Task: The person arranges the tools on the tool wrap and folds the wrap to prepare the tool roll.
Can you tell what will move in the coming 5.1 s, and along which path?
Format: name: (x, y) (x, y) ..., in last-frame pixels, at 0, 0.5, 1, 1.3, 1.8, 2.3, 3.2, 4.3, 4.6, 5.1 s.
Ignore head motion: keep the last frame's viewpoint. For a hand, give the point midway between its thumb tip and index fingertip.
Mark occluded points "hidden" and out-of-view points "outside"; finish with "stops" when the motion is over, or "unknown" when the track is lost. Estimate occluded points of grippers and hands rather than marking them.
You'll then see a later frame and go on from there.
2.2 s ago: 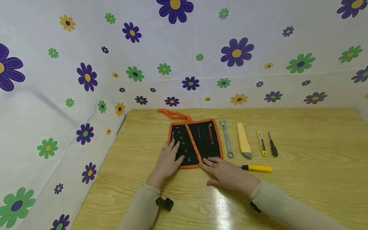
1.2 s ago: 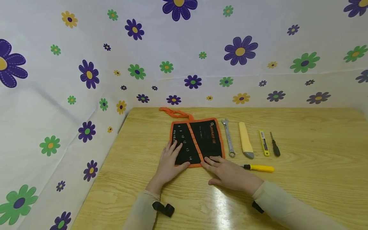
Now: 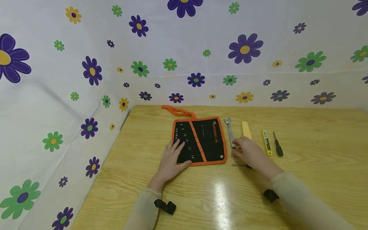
silver combination wrench: (231, 137) (231, 137) (232, 137) (233, 135) (237, 133) (238, 132) (247, 132) (231, 148) (228, 149) (225, 151)
right hand: (231, 147) (230, 152) (234, 151) (238, 149) (244, 146) (249, 142) (265, 130) (250, 137) (247, 138) (244, 140)

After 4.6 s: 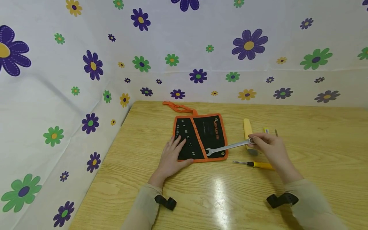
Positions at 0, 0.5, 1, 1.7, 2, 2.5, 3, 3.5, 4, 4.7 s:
silver combination wrench: (230, 147) (227, 149) (220, 151) (215, 153) (212, 153) (211, 153) (210, 154) stops
right hand: (249, 136) (246, 138) (240, 142) (234, 149) (228, 151) (222, 150) (217, 151) (218, 153) (221, 151) (245, 143)

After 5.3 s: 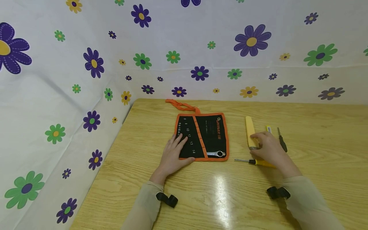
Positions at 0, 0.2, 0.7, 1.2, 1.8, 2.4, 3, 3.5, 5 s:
pale yellow utility knife with gray tip: (251, 133) (251, 132) (248, 127) (248, 126) (243, 127) (230, 135) (224, 138) (222, 139) (212, 141)
right hand: (249, 143) (250, 142) (252, 132) (255, 128) (256, 126) (246, 130) (239, 131) (237, 132) (222, 137)

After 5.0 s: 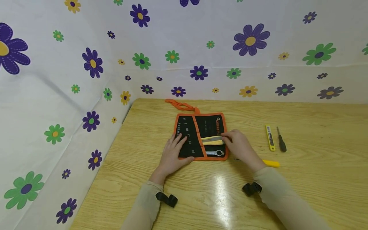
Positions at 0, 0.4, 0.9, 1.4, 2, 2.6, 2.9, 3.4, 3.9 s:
yellow-handled screwdriver: (268, 163) (268, 163) (268, 163) (268, 163) (268, 163) (268, 163) (268, 163) (252, 161) (252, 159)
right hand: (222, 136) (219, 137) (219, 139) (215, 140) (211, 140) (212, 141) (221, 145) (248, 156) (247, 158)

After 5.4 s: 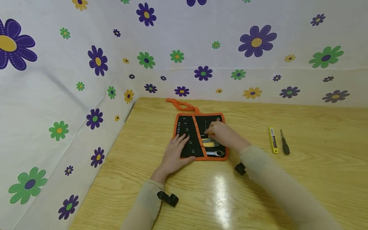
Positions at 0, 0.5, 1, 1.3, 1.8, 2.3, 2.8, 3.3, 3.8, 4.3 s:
right hand: (207, 135) (206, 133) (212, 134) (210, 133) (208, 133) (213, 133) (207, 133) (208, 135) (245, 135) (269, 145)

